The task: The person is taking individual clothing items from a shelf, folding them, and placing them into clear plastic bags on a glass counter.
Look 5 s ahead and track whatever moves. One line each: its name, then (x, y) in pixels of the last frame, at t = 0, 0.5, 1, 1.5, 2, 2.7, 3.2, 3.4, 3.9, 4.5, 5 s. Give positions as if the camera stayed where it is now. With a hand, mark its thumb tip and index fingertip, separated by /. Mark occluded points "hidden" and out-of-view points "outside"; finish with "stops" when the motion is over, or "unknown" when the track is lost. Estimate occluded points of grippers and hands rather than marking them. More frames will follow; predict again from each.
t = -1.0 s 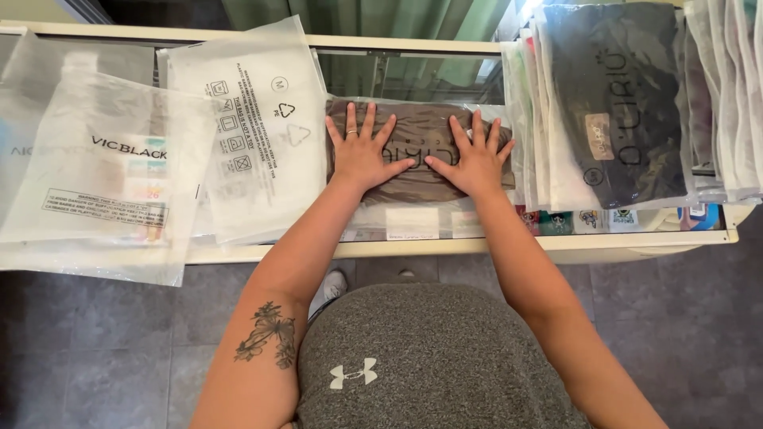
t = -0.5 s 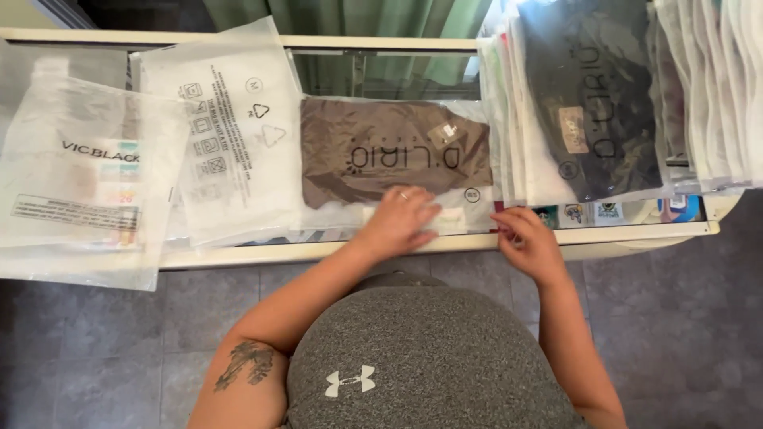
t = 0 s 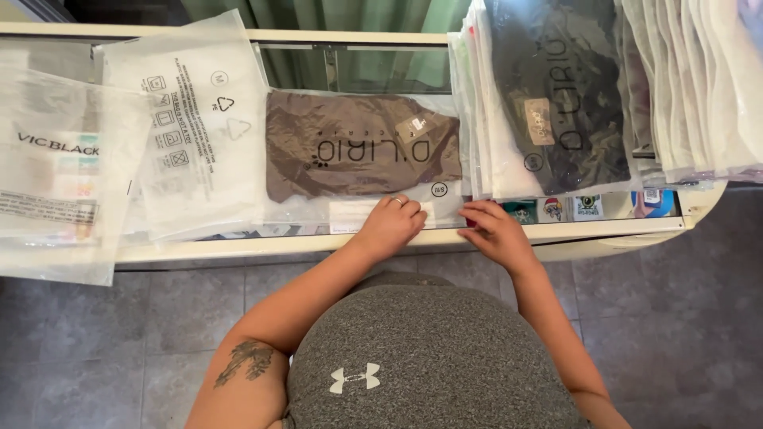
clear D'Lirio bag with brown garment: (364, 155) (363, 149) (367, 145) (368, 150) (340, 156) (323, 155) (321, 151) (319, 146) (324, 143) stops
left hand: (421, 222)/(419, 216) (428, 229)/(422, 214) (279, 205)/(278, 200) (253, 194)/(252, 189) (246, 189)/(245, 187) (229, 179)/(226, 179) (212, 161)/(207, 163) (208, 157)/(202, 159) (203, 150)/(198, 153) (192, 141)/(187, 143) (189, 142)/(185, 145)
right hand: (459, 231)/(458, 214) (459, 215)/(460, 212) (479, 181)/(478, 183) (499, 163)/(497, 167) (256, 194)/(252, 175) (281, 188)/(283, 185) (328, 183)/(329, 181) (346, 182)/(347, 180) (378, 180)/(381, 177) (413, 177)/(416, 176) (433, 182)/(437, 180)

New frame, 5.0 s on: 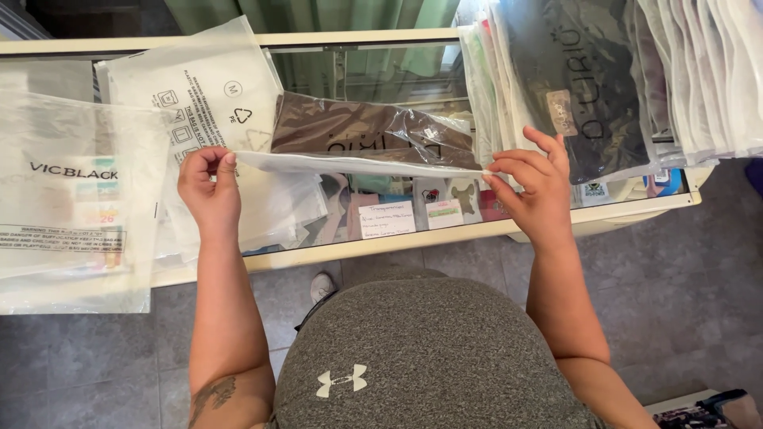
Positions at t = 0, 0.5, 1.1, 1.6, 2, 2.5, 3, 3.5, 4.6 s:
clear D'Lirio bag with brown garment: (372, 139) (371, 142) (385, 166) (382, 162) (382, 162) (382, 162) (381, 172) (385, 171) (596, 87)
left hand: (228, 152)/(226, 155) (226, 154)/(225, 158) (356, 174)/(346, 157) (398, 171)/(381, 127) (396, 169)/(380, 128) (397, 168)/(380, 128) (295, 146)/(273, 141) (311, 130)/(307, 131) outside
right hand: (485, 174)/(491, 173) (492, 180)/(500, 177) (444, 178)/(442, 162) (391, 165)/(402, 127) (391, 166)/(400, 128) (392, 164)/(401, 127) (466, 188)/(480, 165) (478, 192)/(499, 153) (588, 180)/(599, 169)

